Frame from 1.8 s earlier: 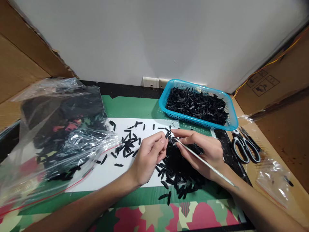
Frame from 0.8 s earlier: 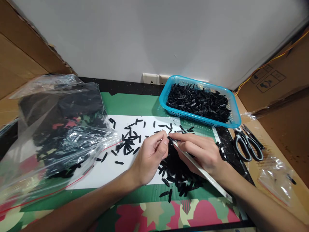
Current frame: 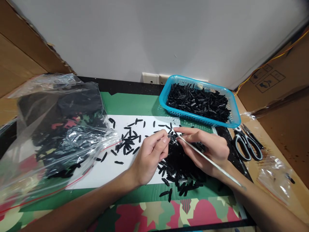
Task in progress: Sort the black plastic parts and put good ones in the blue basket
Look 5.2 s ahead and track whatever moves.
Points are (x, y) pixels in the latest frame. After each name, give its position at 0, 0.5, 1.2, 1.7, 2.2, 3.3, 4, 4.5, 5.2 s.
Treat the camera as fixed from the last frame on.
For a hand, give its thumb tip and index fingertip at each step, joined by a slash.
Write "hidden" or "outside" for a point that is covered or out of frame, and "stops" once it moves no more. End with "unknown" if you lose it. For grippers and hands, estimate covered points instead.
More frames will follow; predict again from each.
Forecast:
flat metal strip tool: (209, 160) (210, 155) (208, 156) (197, 156) (185, 163) stops
left hand: (169, 135)/(162, 151) (169, 135)/(163, 151) (170, 136)/(164, 151) (169, 135)/(166, 149) (174, 138)/(169, 152) (157, 126)/(167, 137) (158, 131)/(170, 124) (158, 127)/(169, 123) (166, 132)/(165, 146)
right hand: (183, 143)/(185, 148) (184, 139)/(185, 143) (185, 139)/(185, 142) (181, 134)/(180, 136) (178, 138)/(177, 138) (182, 106)/(179, 99) (159, 156)/(154, 161) (160, 151)/(159, 154) (171, 134)/(169, 138)

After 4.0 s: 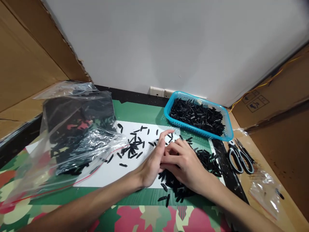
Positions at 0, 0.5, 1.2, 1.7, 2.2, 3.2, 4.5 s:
small black plastic part: hidden hidden (171, 142) (162, 132) (165, 134) (166, 137) (165, 134)
left hand: (164, 137)/(173, 133) (164, 135)/(172, 132) (170, 139)/(168, 152) (162, 130)/(161, 142) (166, 137)/(166, 143) (165, 136)/(162, 148) (166, 137)/(162, 144)
right hand: (162, 161)/(157, 165) (163, 157)/(161, 159) (174, 141)/(172, 145) (174, 149)/(172, 154) (168, 161)/(163, 159) (171, 154)/(168, 155) (161, 189)/(151, 169)

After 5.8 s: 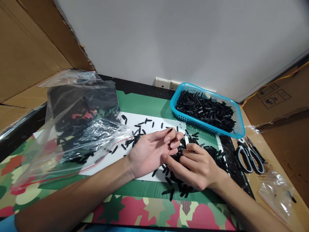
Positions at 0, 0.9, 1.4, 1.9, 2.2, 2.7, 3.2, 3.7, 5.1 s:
small black plastic part: (170, 130) (171, 131) (179, 135) (179, 135) (179, 137) (178, 137) (177, 139) (178, 136) (180, 138)
left hand: (173, 130)/(166, 142) (172, 130)/(166, 142) (177, 133)/(171, 144) (179, 135)/(173, 148) (178, 136)/(173, 149) (176, 137)/(172, 148) (178, 135)/(174, 147) (180, 138)/(174, 149) (179, 140)/(175, 150)
right hand: (174, 163)/(166, 156) (171, 177)/(166, 174) (186, 146)/(182, 140) (184, 139)/(181, 132) (184, 139)/(181, 138) (183, 139)/(181, 140) (183, 144)/(180, 146) (184, 141)/(179, 142) (183, 142)/(180, 145)

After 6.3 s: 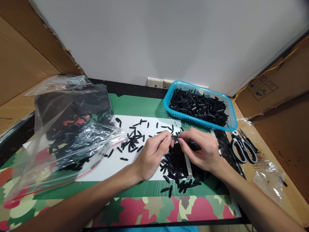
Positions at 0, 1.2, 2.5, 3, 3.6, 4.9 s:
left hand: (171, 136)/(171, 149) (172, 132)/(176, 138) (182, 101)/(179, 109) (97, 171)/(108, 177) (84, 137)/(59, 127) (104, 126)/(97, 116)
right hand: (181, 140)/(179, 142) (180, 137)/(178, 135) (182, 136)/(176, 136) (179, 138)/(174, 141) (179, 137)/(176, 141) (180, 135)/(178, 138)

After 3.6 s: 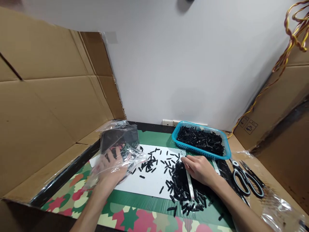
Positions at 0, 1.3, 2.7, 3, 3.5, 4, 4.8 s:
flat metal strip tool: (189, 180) (189, 180) (189, 180) (191, 180) (179, 175) stops
handful of black plastic parts: hidden hidden hidden hidden (123, 167) (124, 167) (114, 183)
left hand: (125, 157)/(115, 149) (137, 150)/(133, 143) (132, 148)/(133, 150) (132, 142)/(130, 146) (136, 147)/(129, 152) (133, 151)/(125, 152) (126, 170)/(122, 169)
right hand: (186, 161)/(184, 164) (187, 159)/(186, 162) (192, 159)/(184, 162) (193, 161)/(184, 166) (191, 158)/(184, 159) (187, 162)/(183, 162) (187, 163)/(183, 164)

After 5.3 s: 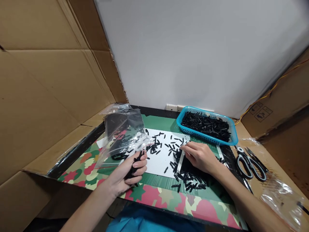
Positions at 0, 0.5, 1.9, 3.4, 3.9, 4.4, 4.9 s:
handful of black plastic parts: (134, 168) (173, 153) (172, 149) (173, 148) (173, 148) (173, 148) (173, 151)
left hand: (147, 152)/(140, 157) (188, 139)/(183, 145) (182, 137)/(179, 146) (183, 141)/(179, 149) (184, 141)/(179, 150) (185, 140)/(178, 149) (184, 137)/(180, 150)
right hand: (186, 149)/(182, 151) (185, 142)/(182, 142) (185, 139)/(185, 141) (190, 153)/(181, 149) (192, 156)/(181, 154) (190, 152)/(185, 146) (187, 144)/(186, 138)

